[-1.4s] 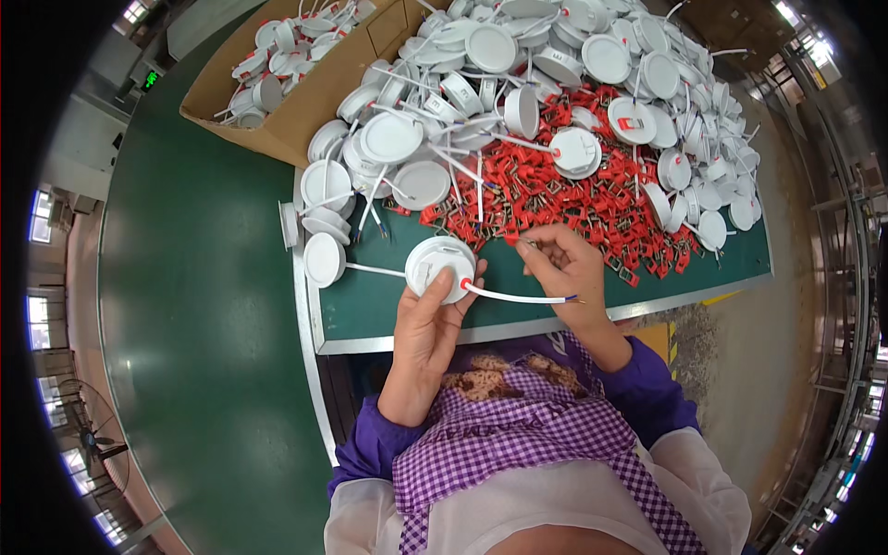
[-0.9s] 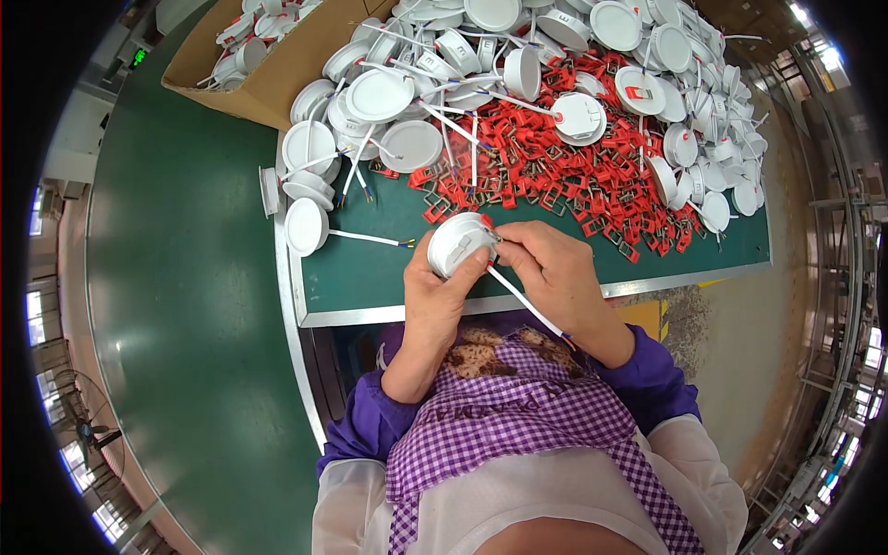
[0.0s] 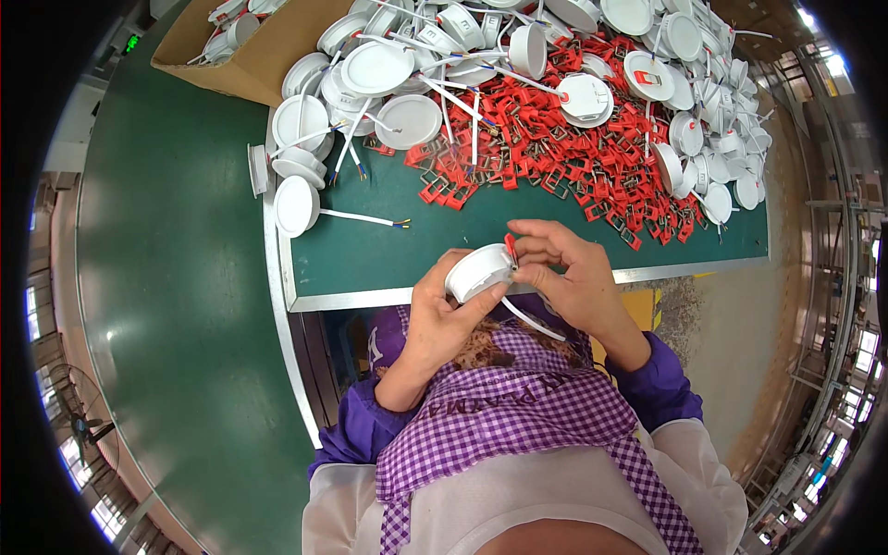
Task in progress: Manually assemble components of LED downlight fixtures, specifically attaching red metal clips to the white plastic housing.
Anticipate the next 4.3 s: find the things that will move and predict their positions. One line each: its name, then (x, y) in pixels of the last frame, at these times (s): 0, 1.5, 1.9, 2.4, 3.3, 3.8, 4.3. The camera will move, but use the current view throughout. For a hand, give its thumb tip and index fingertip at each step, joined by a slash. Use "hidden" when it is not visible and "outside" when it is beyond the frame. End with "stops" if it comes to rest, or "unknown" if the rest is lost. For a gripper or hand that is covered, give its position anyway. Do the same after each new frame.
white round downlight with cable: (480, 273) (480, 239) (488, 232) (492, 236) (511, 238) (521, 239) (526, 242)
red spring clip: hidden (526, 198) (499, 220) (500, 224) (521, 229) (528, 220) (522, 217)
left hand: (504, 288)/(492, 263) (490, 246)/(483, 221) (501, 238)/(496, 223) (511, 244)/(503, 228) (516, 257)/(501, 233) (530, 260)/(522, 235) (528, 262)/(507, 159)
right hand: (514, 269)/(514, 221) (530, 208)/(528, 193) (528, 241)/(515, 218) (530, 256)/(514, 232) (541, 257)/(530, 247) (546, 251)/(538, 236) (556, 249)/(544, 228)

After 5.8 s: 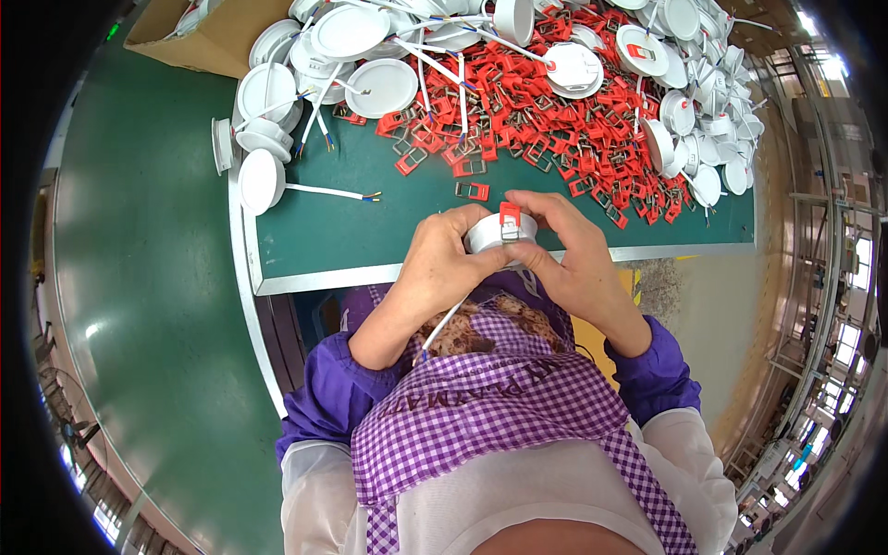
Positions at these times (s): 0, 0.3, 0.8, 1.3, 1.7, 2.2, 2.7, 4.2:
white round downlight with cable: (497, 234) (498, 246) (398, 190) hidden hidden hidden hidden hidden
white round downlight with cable: (222, 144) (222, 144) (222, 144) (232, 144) (293, 159) (372, 196) (441, 193) (446, 201)
white round downlight with cable: (261, 182) (261, 182) (261, 182) (261, 182) (353, 192) stops
red spring clip: (509, 219) (514, 231) (377, 148) hidden hidden hidden hidden hidden
red spring clip: (473, 190) (473, 190) (471, 192) (478, 195) (482, 196) (507, 171) (489, 188) (485, 185)
left hand: (509, 258)/(500, 228) (507, 267)/(496, 245) (392, 176)/(383, 155) (244, 128)/(228, 121) (312, 144)/(280, 139) (367, 197)/(355, 173) (454, 197)/(430, 181) (460, 217)/(430, 197)
right hand: (512, 247)/(516, 195) (507, 262)/(516, 193) (489, 208)/(486, 182) (464, 205)/(467, 189) (494, 210)/(486, 194) (526, 183)/(528, 168) (501, 206)/(506, 191) (497, 207)/(495, 197)

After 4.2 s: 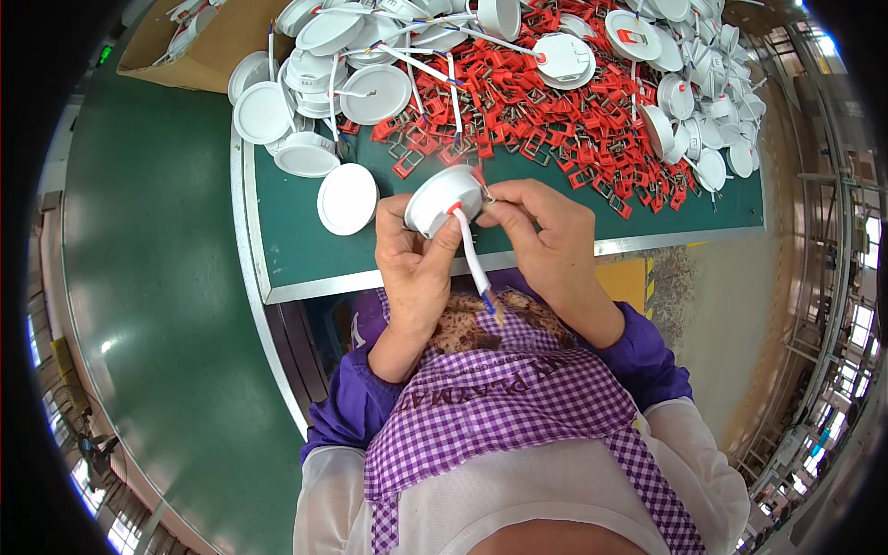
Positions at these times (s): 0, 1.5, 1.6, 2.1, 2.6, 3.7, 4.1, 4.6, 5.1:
white round downlight with cable: (444, 201) (436, 242) (436, 236) (450, 231) (457, 239) (272, 163) hidden hidden hidden
white round downlight with cable: (347, 198) (347, 198) (347, 198) (347, 198) (347, 198) (347, 198) (347, 198) (341, 208) (386, 217)
red spring clip: hidden (472, 188) (484, 184) (475, 207) (479, 208) hidden hidden hidden hidden
red spring clip: hidden hidden hidden hidden hidden hidden (439, 182) (470, 167) (406, 192)
left hand: (459, 217)/(428, 199) (440, 242)/(431, 219) (455, 243)/(438, 217) (468, 238)/(449, 215) (475, 254)/(464, 226) (269, 175)/(278, 126) (346, 194)/(319, 118) (357, 222)/(344, 191) (406, 231)/(391, 203)
right hand: (495, 204)/(493, 194) (479, 196)/(491, 185) (488, 200)/(495, 189) (486, 234)/(491, 219) (490, 237)/(496, 209) (448, 187)/(442, 172) (453, 197)/(454, 185) (476, 178)/(478, 169) (427, 210)/(425, 194)

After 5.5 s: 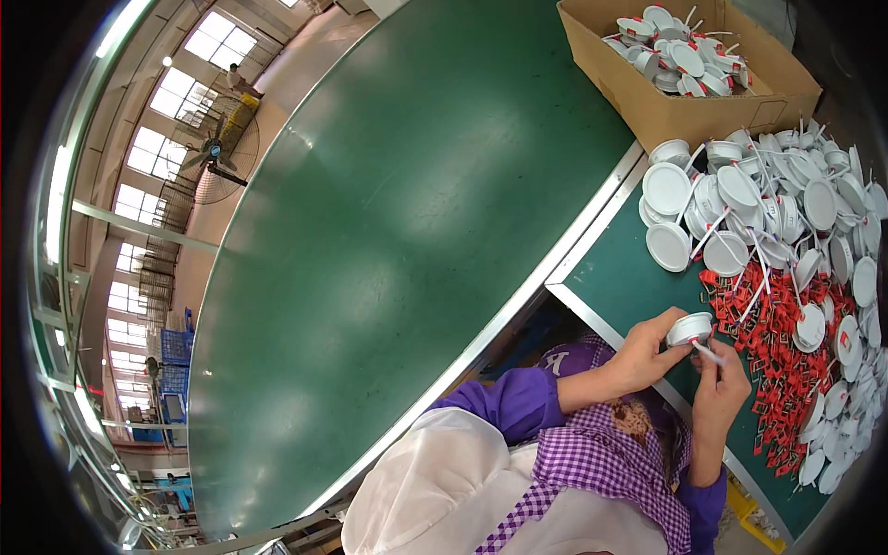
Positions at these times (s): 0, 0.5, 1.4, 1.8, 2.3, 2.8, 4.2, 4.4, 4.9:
white round downlight with cable: (690, 330) (688, 342) (694, 357) (702, 355) (617, 297) (660, 340) (679, 344) (679, 347) (682, 360)
red spring clip: (713, 330) (713, 340) hidden hidden (622, 331) (650, 371) hidden hidden hidden
left hand: (686, 348)/(692, 325) (687, 361)/(692, 341) (699, 379)/(705, 357) (694, 367)/(694, 339) (603, 277)/(625, 275) (666, 329)/(672, 320) (687, 361)/(689, 338) (689, 364)/(690, 344) (687, 380)/(690, 361)
right hand: (708, 351)/(712, 343) (712, 357)/(714, 356) (714, 369)/(727, 341) (709, 377)/(719, 358) (700, 332)/(707, 321) (701, 314)/(708, 310) (706, 360)/(711, 347) (705, 364)/(710, 351) (703, 374)/(715, 353)

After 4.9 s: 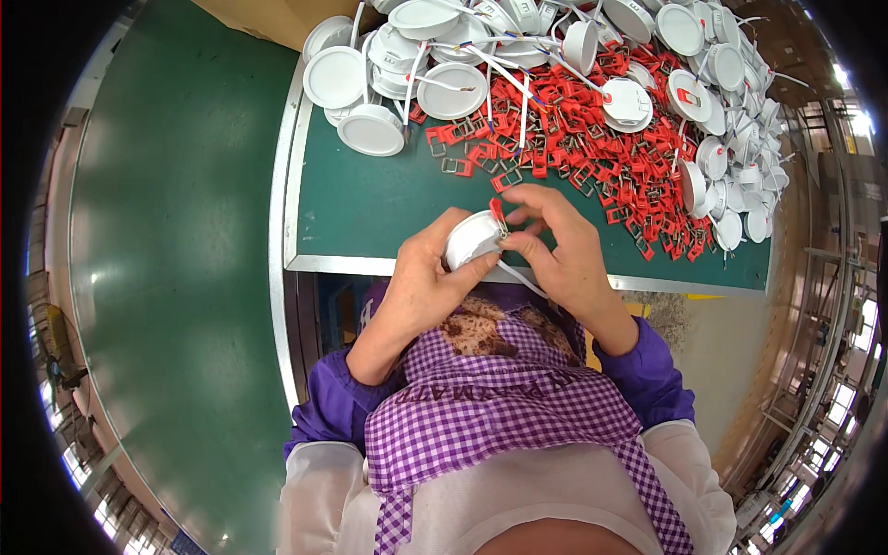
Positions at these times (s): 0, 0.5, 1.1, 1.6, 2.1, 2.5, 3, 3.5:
white round downlight with cable: (475, 240) (487, 269) hidden hidden hidden hidden hidden hidden
white round downlight with cable: (370, 129) (370, 129) (370, 129) (363, 176) (440, 214) (497, 236) (475, 223) (479, 224)
red spring clip: (497, 214) (510, 244) hidden hidden hidden hidden hidden hidden
red spring clip: (506, 179) (506, 179) (513, 181) (514, 197) (492, 178) (504, 180) (501, 202) (507, 207)
left hand: (497, 256)/(487, 233) (510, 288)/(501, 268) outside (386, 182)/(355, 159) (418, 231)/(402, 206) (486, 241)/(469, 201) (491, 223)/(466, 199) (497, 228)/(474, 200)
right hand: (511, 238)/(509, 207) (518, 266)/(509, 225) (538, 200)/(529, 187) (518, 214)/(526, 205) (501, 189)/(503, 187) (519, 188)/(518, 183) (514, 233)/(513, 212) (519, 236)/(515, 219)

